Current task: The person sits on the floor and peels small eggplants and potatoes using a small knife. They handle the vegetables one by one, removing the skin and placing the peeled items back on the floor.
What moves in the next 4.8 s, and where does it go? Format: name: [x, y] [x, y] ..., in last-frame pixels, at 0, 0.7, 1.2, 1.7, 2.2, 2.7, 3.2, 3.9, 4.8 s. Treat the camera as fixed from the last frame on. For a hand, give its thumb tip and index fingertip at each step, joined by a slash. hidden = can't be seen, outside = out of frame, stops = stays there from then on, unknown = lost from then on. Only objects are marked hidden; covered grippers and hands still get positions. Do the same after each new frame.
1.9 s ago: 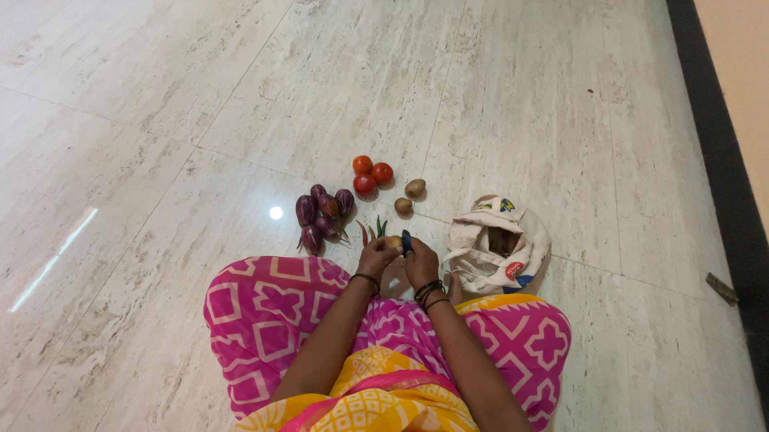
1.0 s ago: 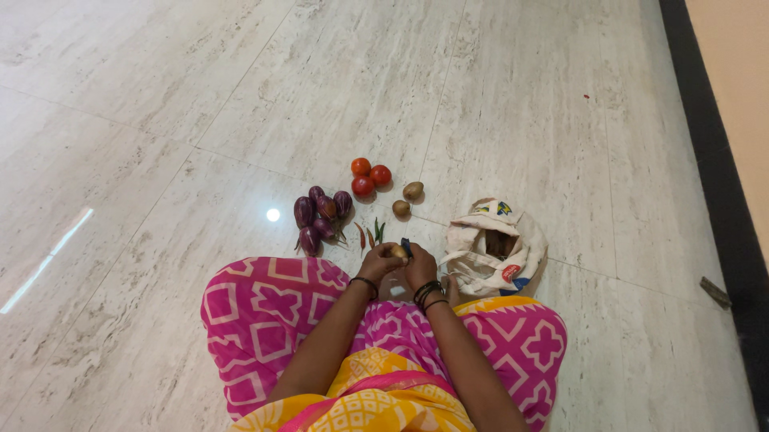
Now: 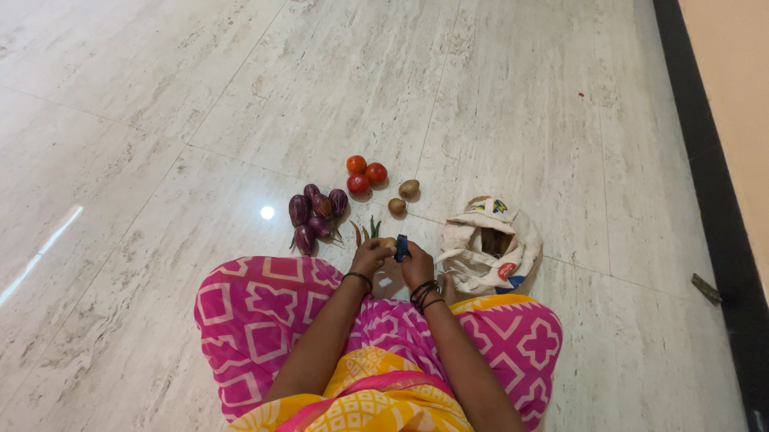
small blue cloth: [401, 247] [405, 244] [400, 246] [401, 244] [399, 245] [399, 243] [398, 244] [389, 241] [382, 239]
left hand: [392, 250]/[387, 241] [398, 256]/[398, 248] [396, 257]/[394, 248] [398, 258]/[394, 245] [397, 256]/[387, 245] [394, 252]/[388, 243] [389, 247]/[386, 241] [382, 238]/[383, 240] [373, 233]/[378, 240]

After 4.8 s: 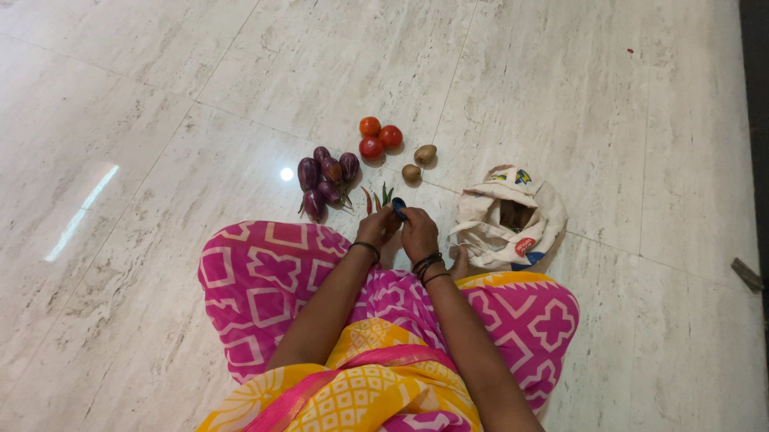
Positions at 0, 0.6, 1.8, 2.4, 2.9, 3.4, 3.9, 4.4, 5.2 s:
small blue cloth: [399, 209] [406, 215] [388, 216] [400, 211] [402, 214] [409, 211] [408, 219] [408, 220] [415, 221]
left hand: [390, 202]/[395, 209] [390, 204]/[391, 213] [371, 200]/[384, 214] [383, 203]/[392, 209] [391, 203]/[400, 224] [395, 202]/[404, 217] [385, 201]/[399, 216] [385, 203]/[400, 217] [410, 212]/[408, 213]

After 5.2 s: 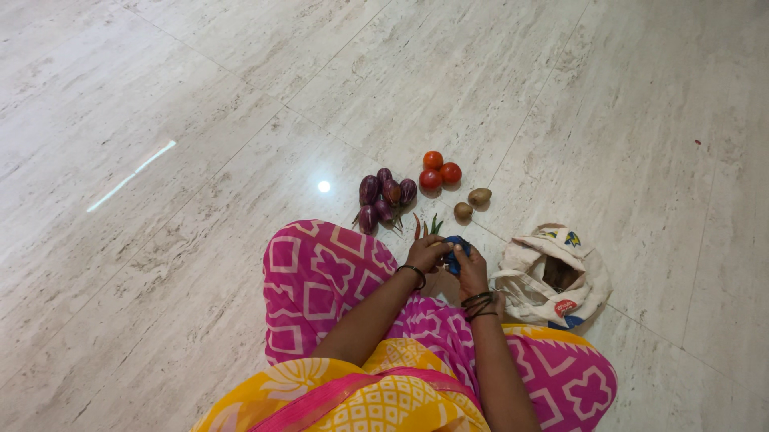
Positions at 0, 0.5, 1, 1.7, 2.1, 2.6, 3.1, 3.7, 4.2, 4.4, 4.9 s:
small brown potato: hidden hidden [440, 266] [442, 261] [442, 250] [443, 237] [435, 236] [455, 238] [484, 211] [476, 212] [487, 215]
small blue cloth: [454, 253] [465, 252] [461, 250] [472, 244] [440, 251] [452, 238] [450, 241] [466, 242] [491, 210] [481, 213] [552, 269]
left hand: [451, 244]/[448, 244] [456, 254]/[458, 250] [451, 246]/[451, 246] [445, 242]/[450, 248] [453, 259]/[449, 241] [446, 249]/[443, 226] [443, 240]/[434, 229] [450, 254]/[451, 232] [430, 253]/[410, 232] [435, 254]/[418, 231] [431, 254]/[410, 233]
right hand: [455, 245]/[452, 243] [462, 246]/[471, 241] [456, 249]/[462, 246] [470, 244]/[472, 242] [456, 256]/[447, 239] [460, 250]/[456, 236] [450, 250]/[452, 244] [453, 246]/[465, 241] [476, 218]/[495, 212] [473, 216]/[485, 213] [564, 265]/[549, 260]

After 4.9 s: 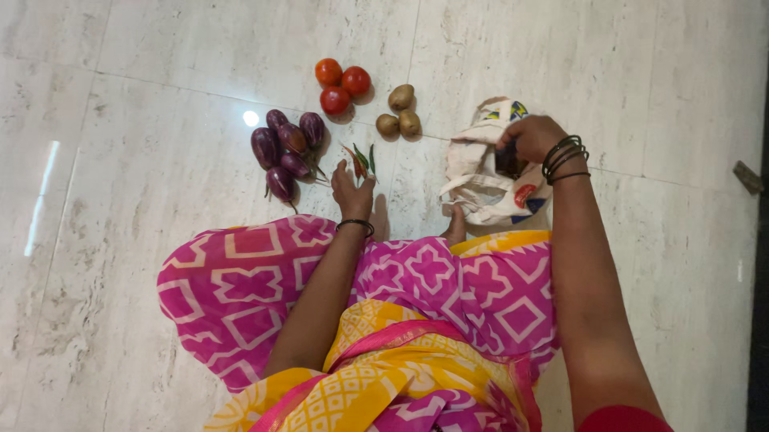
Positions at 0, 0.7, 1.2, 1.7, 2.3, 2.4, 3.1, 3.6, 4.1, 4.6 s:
oval brown potato: hidden hidden hidden [490, 157] [387, 195] [384, 190] hidden hidden [384, 183] hidden
small blue cloth: [508, 154] hidden hidden [514, 155] [408, 183] [391, 177] [368, 187] [374, 174] [386, 169] [393, 169]
left hand: [373, 178]/[343, 161] [368, 180]/[343, 165] [372, 180]/[353, 166] [402, 171]/[397, 153] [375, 177]/[393, 183] [371, 179]/[385, 174] [367, 176]/[370, 164] [377, 183]/[379, 167] [387, 185]/[382, 165] [374, 175]/[376, 175]
right hand: [520, 145]/[503, 144] [526, 155]/[534, 144] [506, 157]/[527, 135] [488, 171]/[490, 143] [404, 170]/[404, 161] [395, 185]/[388, 169] [385, 195]/[371, 177] [382, 183]/[378, 168] [394, 175]/[392, 161] [403, 163]/[396, 156]

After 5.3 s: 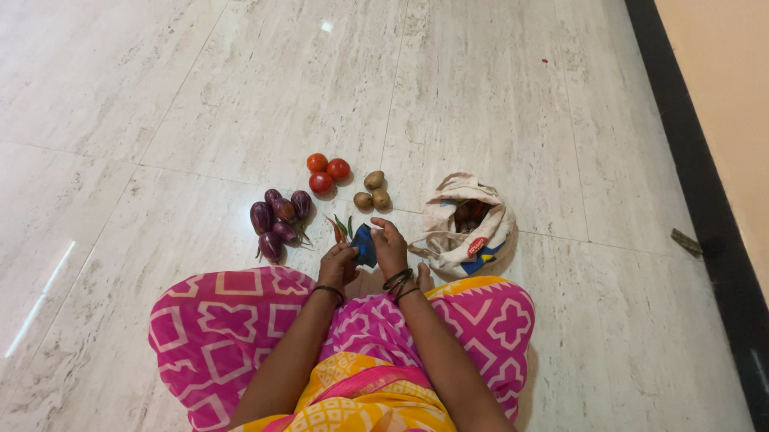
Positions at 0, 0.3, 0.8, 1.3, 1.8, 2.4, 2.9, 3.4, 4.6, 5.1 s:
small blue cloth: [364, 245] [366, 250] [366, 244] [366, 238] [344, 233] [348, 232] [346, 235] [355, 232] stops
left hand: [355, 249]/[352, 247] [355, 251]/[354, 248] [343, 243]/[346, 254] [360, 262]/[353, 236] [358, 251]/[342, 228] [364, 258]/[348, 227] stops
right hand: [370, 232]/[372, 223] [368, 234]/[369, 223] [351, 253]/[344, 236] [370, 235]/[371, 215] [359, 246]/[347, 236] [365, 241]/[351, 232] [367, 242]/[353, 233] [366, 238]/[356, 229] stops

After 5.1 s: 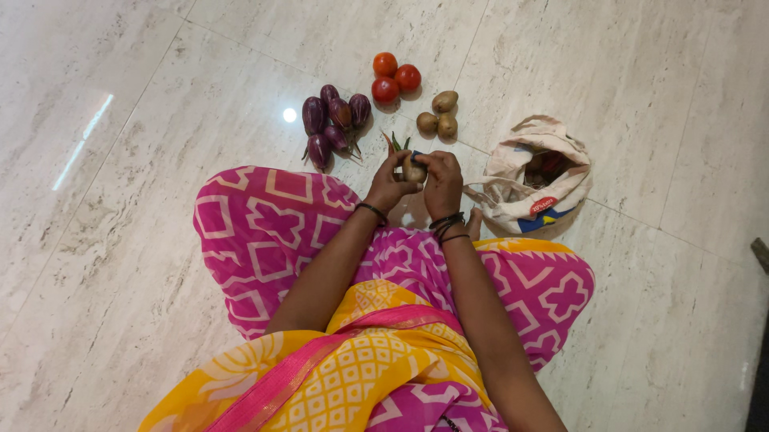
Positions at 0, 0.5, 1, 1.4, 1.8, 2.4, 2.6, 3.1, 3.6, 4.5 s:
left hand: [419, 186]/[411, 153] [417, 174]/[412, 153] [421, 178]/[423, 158] [418, 176]/[417, 156] [414, 173]/[411, 150] [415, 173]/[412, 151] [412, 172]/[409, 150] [414, 174]/[412, 154] [416, 174]/[415, 153] [408, 172]/[405, 155]

